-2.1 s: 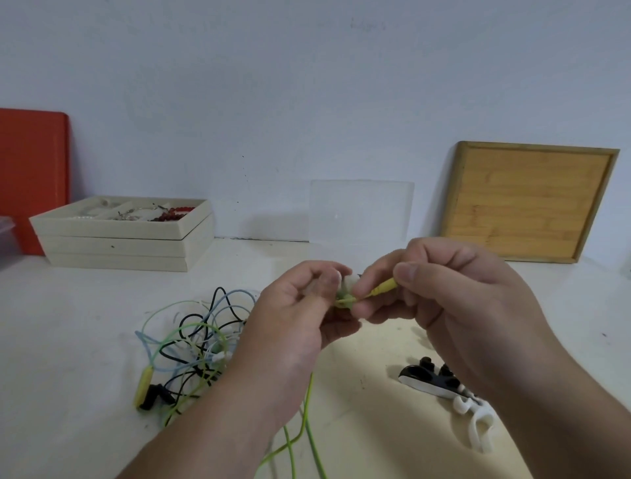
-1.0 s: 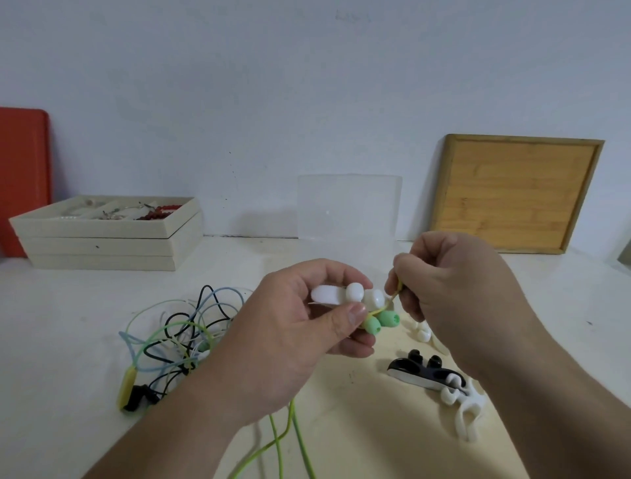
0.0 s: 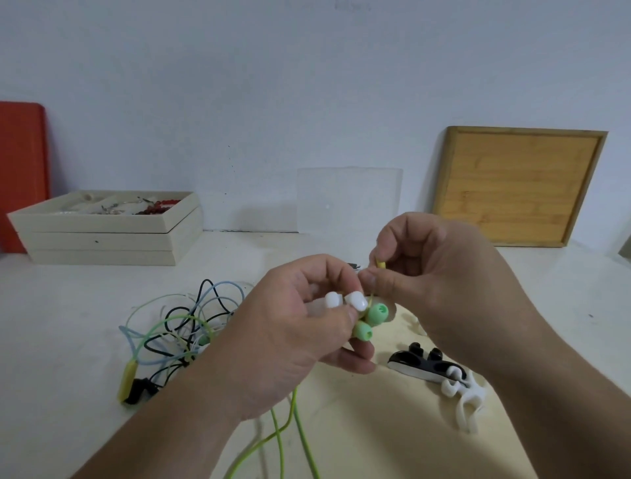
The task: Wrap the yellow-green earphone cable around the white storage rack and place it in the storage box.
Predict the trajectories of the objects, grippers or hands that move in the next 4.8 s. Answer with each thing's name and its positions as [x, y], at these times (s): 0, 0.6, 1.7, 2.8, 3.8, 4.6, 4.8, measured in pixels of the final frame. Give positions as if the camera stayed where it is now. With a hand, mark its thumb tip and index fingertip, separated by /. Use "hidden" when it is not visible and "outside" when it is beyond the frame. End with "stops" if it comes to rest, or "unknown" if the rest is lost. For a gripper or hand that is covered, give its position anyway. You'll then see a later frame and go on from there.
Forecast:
white rack with yellow-green earphones: [353, 307] [376, 343] [326, 245] [321, 265] [345, 250] [322, 276] [325, 284]
left hand: [361, 311]/[367, 310] [380, 342]/[411, 333] [330, 266]/[333, 244] [345, 267]/[350, 253] [333, 253]/[347, 259] [306, 270]/[288, 271] [307, 278]/[299, 277]
right hand: [356, 274]/[376, 266] [357, 289]/[377, 292] [336, 274]/[355, 256] [338, 265]/[341, 259] [342, 259]/[339, 242] [328, 281]/[324, 256] [328, 284]/[325, 266]

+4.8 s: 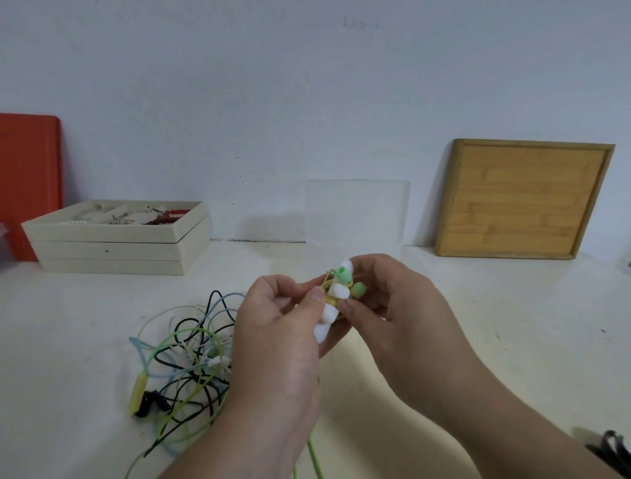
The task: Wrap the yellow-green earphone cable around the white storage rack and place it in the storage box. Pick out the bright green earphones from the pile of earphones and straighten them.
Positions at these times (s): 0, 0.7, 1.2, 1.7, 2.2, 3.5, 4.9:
white rack with yellow-green earphones: [335, 298] [347, 307] [391, 267] [379, 273] [366, 279] stops
bright green earphones: [311, 451] [311, 451] [311, 451] [311, 451] [311, 451] [344, 457] [398, 353]
tangled pile of earphones: [189, 363] [189, 363] [189, 363] [189, 363] [189, 363] [182, 379] [210, 381]
left hand: [316, 291]/[310, 291] [337, 310]/[347, 301] [383, 266]/[378, 272] [367, 267]/[363, 264] [300, 251]/[290, 268] [291, 354]/[238, 368] [291, 363]/[276, 368]
right hand: [337, 297]/[335, 280] [355, 299]/[351, 289] [453, 275]/[445, 264] [448, 278]/[437, 268] [311, 382]/[305, 379] [384, 263]/[382, 267] [275, 370]/[256, 313]

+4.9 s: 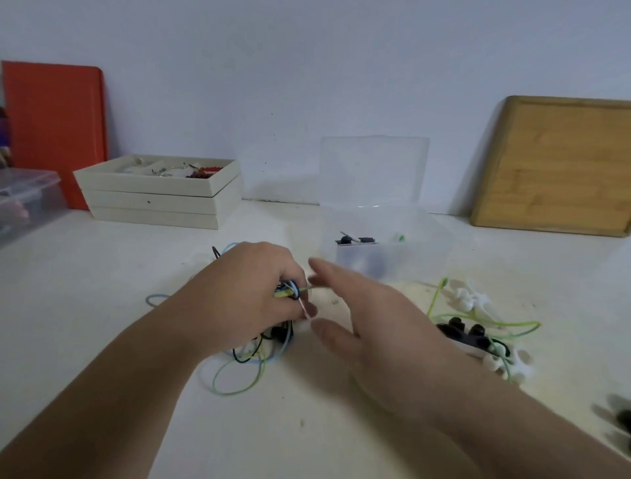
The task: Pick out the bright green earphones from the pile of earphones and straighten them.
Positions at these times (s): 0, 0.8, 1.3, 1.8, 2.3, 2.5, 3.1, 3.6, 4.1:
bright green earphones: [434, 306] [481, 293] [430, 331] [419, 298] [408, 302] [399, 299] [410, 301] stops
tangled pile of earphones: [251, 316] [256, 296] [261, 305] [258, 321] [271, 326] [275, 327] [283, 328] [293, 318] [293, 318]
left hand: [326, 308]/[311, 312] [261, 284]/[258, 275] [247, 287]/[270, 259] [342, 279]/[344, 280] [320, 249]/[325, 256] [327, 254]/[329, 260] [316, 257]/[327, 260] [350, 268]/[355, 273] [312, 228]/[320, 244]
right hand: [311, 313]/[294, 260] [540, 195]/[570, 216] [393, 306]/[406, 316] [380, 257]/[397, 282] [360, 295]/[427, 259] [349, 296]/[386, 267] [371, 284]/[427, 264] [368, 297]/[427, 270] [387, 245]/[392, 280]

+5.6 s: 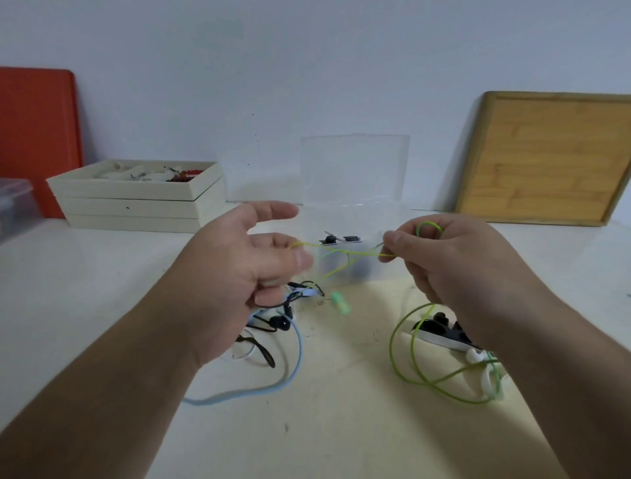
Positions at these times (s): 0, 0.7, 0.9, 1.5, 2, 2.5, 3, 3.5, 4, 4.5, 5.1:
bright green earphones: [409, 286] [407, 285] [407, 291] [412, 285] [462, 243] [363, 307] [391, 282] [399, 325] [384, 314] [408, 280] [390, 283]
tangled pile of earphones: [274, 321] [274, 321] [261, 314] [284, 320] [276, 319] [279, 319] [296, 315] [281, 339] [278, 344] [299, 319] [300, 344]
left hand: [306, 272]/[307, 219] [311, 237]/[334, 248] [245, 196]/[269, 214] [368, 311]/[358, 252] [298, 292]/[283, 287] [307, 287]/[296, 294] [333, 307]/[297, 282] [280, 237]/[251, 257] [307, 270]/[300, 273] [310, 277]/[276, 282] [303, 265]/[315, 263]
right hand: [384, 232]/[382, 260] [376, 249]/[382, 275] [383, 257]/[390, 283] [408, 197]/[428, 240] [555, 136]/[532, 188] [338, 307]/[328, 204] [372, 243]/[387, 263] [332, 275]/[351, 300] [348, 260]/[353, 274] [409, 229]/[414, 234] [392, 251]/[395, 265]

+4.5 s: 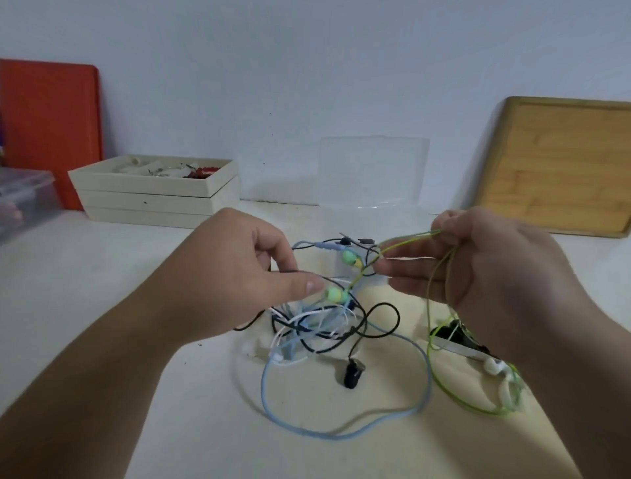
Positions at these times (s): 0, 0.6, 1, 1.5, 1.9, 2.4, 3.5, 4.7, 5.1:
bright green earphones: [432, 286] [416, 288] [419, 283] [428, 282] [431, 280] [419, 275] [462, 310] [535, 313] [535, 308]
tangled pile of earphones: [320, 321] [320, 345] [319, 345] [319, 344] [320, 350] [329, 363] [304, 340] [301, 308] [301, 308]
black storage rack: [456, 340] [456, 340] [456, 340] [456, 340] [456, 340] [456, 340] [456, 340] [456, 340] [467, 348]
left hand: [331, 278]/[296, 282] [322, 266]/[336, 265] [341, 277]/[339, 270] [287, 270]/[302, 270] [351, 255]/[351, 269] [373, 311]/[399, 294] [297, 254]/[270, 273] [473, 340]/[460, 347] [518, 367]/[505, 340]
right hand: [432, 234]/[438, 239] [417, 256]/[421, 270] [410, 242]/[422, 257] [427, 226]/[444, 240] [435, 213]/[444, 226] [422, 212]/[434, 235] [442, 228]/[457, 249] [519, 201]/[514, 213] [533, 195]/[542, 211]

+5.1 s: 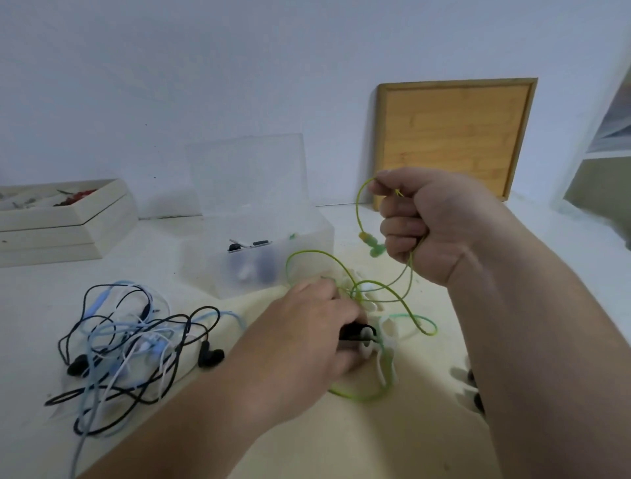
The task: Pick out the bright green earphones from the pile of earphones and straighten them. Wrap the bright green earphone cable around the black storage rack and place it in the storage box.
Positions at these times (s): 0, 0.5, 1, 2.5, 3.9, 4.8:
bright green earphones: [375, 286] [367, 286] [354, 289] [279, 307] [311, 288] [359, 263]
black storage rack: [353, 333] [319, 321] [278, 256] [279, 268] [167, 235] [208, 268]
left hand: [379, 345]/[374, 320] [344, 323]/[329, 304] [260, 246]/[267, 237] [253, 256]/[264, 240] [127, 235]/[160, 208] [175, 266]/[214, 244]
right hand: [373, 177]/[375, 192] [396, 171]/[381, 181] [367, 174]/[351, 183] [265, 217]/[252, 227] [333, 316]/[322, 290] [429, 166]/[425, 168]

